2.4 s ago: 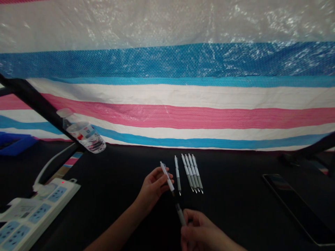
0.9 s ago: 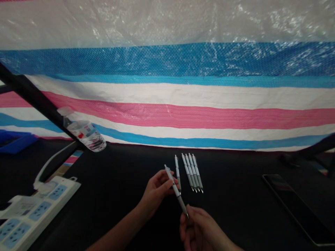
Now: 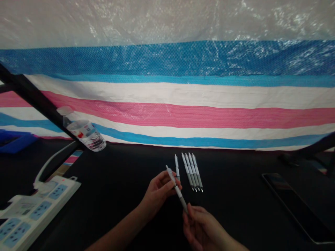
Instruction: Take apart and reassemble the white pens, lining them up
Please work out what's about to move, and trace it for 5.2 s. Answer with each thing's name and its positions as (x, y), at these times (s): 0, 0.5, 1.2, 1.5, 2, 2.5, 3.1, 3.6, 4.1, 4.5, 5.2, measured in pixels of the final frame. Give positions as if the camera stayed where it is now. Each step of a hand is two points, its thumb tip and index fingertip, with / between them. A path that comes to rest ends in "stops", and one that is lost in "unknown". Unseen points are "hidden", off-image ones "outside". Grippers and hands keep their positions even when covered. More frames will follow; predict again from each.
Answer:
white pen with gray grip: (177, 190) (175, 192) (175, 193) (174, 194) (175, 181) (175, 175) stops
white pen with gray grip: (187, 172) (187, 172) (187, 172) (187, 172) (187, 172) (187, 172) (187, 173) (189, 177) (199, 189) (180, 199) (179, 207)
left hand: (176, 181)/(176, 176) (177, 181)/(171, 165) (176, 179)/(170, 166) (174, 178)/(170, 166) (175, 168)/(170, 156) (174, 169)/(174, 156) (167, 187)/(168, 178) (166, 190)/(167, 182) (173, 194)/(168, 175) (167, 190)/(169, 193) (164, 194)/(166, 200)
right hand: (185, 199)/(182, 221) (181, 208)/(178, 219) (181, 212)/(175, 217) (181, 214)/(176, 218) (182, 214)/(176, 214) (185, 210)/(179, 213) (189, 199)/(184, 194) (195, 203)/(187, 199) (221, 187)/(222, 192) (196, 202)/(187, 208) (196, 209)/(187, 220)

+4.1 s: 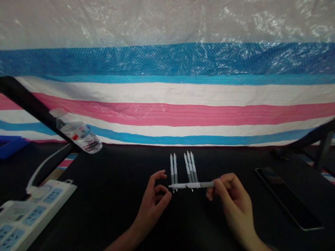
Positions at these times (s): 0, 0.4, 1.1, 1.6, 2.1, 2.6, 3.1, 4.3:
white pen with gray grip: (195, 185) (176, 196) (176, 203) (177, 202) (177, 202) (177, 200) (177, 196) (175, 203)
left hand: (169, 191)/(165, 174) (164, 188)/(166, 191) (161, 192)/(163, 198) (161, 192)/(163, 198) (161, 192)/(162, 198) (157, 189)/(157, 197) (152, 184)/(152, 191) (160, 192)/(159, 200)
right hand: (215, 182)/(217, 186) (192, 198)/(184, 204) (192, 205)/(184, 216) (193, 203)/(193, 215) (195, 200)/(194, 219) (200, 208)/(200, 209) (210, 205)/(209, 208) (191, 210)/(187, 213)

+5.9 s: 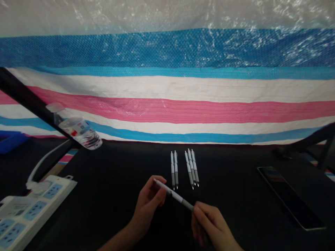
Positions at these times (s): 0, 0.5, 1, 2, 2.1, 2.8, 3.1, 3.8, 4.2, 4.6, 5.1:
white pen with gray grip: (176, 196) (168, 197) (169, 198) (169, 190) (168, 183) (170, 171) stops
white pen with gray grip: (189, 170) (189, 170) (189, 170) (189, 170) (189, 170) (189, 169) (188, 171) (188, 182) (190, 189) (196, 197) (182, 206)
left hand: (164, 188)/(166, 186) (171, 185)/(165, 169) (171, 183)/(164, 171) (170, 176)/(162, 163) (171, 171)/(164, 158) (169, 183)/(166, 169) (170, 200)/(170, 188) (169, 203)/(172, 193) (167, 200)/(169, 191) (171, 206)/(168, 185) (170, 201)/(170, 203)
right hand: (191, 207)/(191, 227) (184, 213)/(178, 209) (185, 216)/(178, 211) (183, 215)/(178, 212) (184, 215)/(178, 211) (192, 199)/(183, 191) (189, 200)/(183, 195) (188, 210)/(182, 206) (199, 211)/(189, 208) (211, 196)/(214, 202) (193, 205)/(186, 211)

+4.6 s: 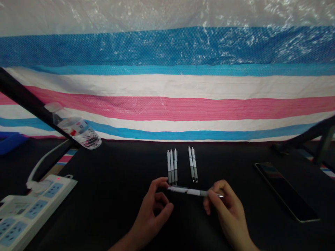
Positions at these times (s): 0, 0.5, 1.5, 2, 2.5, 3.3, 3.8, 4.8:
white pen with gray grip: (195, 192) (181, 201) (176, 198) (176, 199) (175, 196) (177, 192) (176, 200) (174, 198)
left hand: (170, 202)/(168, 182) (170, 196)/(170, 199) (165, 195)/(167, 197) (165, 194)/(167, 197) (165, 193)/(167, 196) (155, 186)/(156, 188) (164, 193)/(165, 196) (164, 192)/(165, 195)
right hand: (209, 191)/(213, 197) (192, 201)/(185, 207) (194, 200)/(190, 204) (197, 195)/(196, 214) (196, 195)/(192, 201) (210, 193)/(210, 198) (197, 202)/(194, 205) (192, 201)/(191, 211)

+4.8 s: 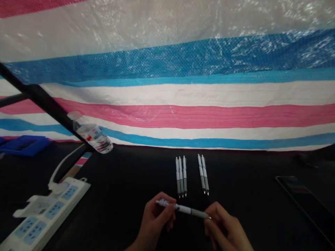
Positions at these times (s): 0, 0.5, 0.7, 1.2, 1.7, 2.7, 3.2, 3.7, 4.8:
white pen with gray grip: (184, 210) (185, 209) (185, 212) (175, 205) (175, 207) (175, 208) (172, 184) (175, 177) (175, 177)
white pen with gray grip: (202, 174) (202, 174) (202, 174) (202, 174) (202, 174) (202, 174) (202, 174) (202, 174) (202, 182)
left hand: (174, 203)/(174, 206) (174, 202)/(175, 204) (175, 203)/(176, 204) (175, 194)/(171, 176) (176, 194)/(169, 178) (176, 193)/(166, 179) (174, 176)/(168, 161) (173, 174)/(172, 161) (177, 200)/(183, 185)

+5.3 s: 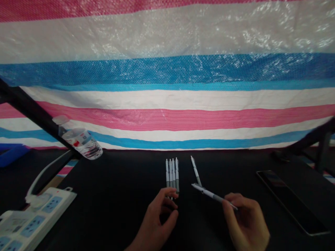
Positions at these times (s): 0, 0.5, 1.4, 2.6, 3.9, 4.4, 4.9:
white pen with gray grip: (214, 197) (192, 206) (188, 200) (187, 196) (187, 193) (185, 199) (184, 200)
left hand: (176, 212)/(179, 193) (177, 203)/(174, 206) (168, 197)/(166, 202) (167, 194)/(166, 195) (160, 188)/(160, 191) (167, 193)/(165, 195) (165, 192)/(165, 195)
right hand: (223, 202)/(228, 204) (209, 196)/(206, 205) (205, 198)/(200, 209) (205, 192)/(205, 213) (214, 194)/(215, 200) (202, 199)/(200, 213) (202, 199)/(198, 208)

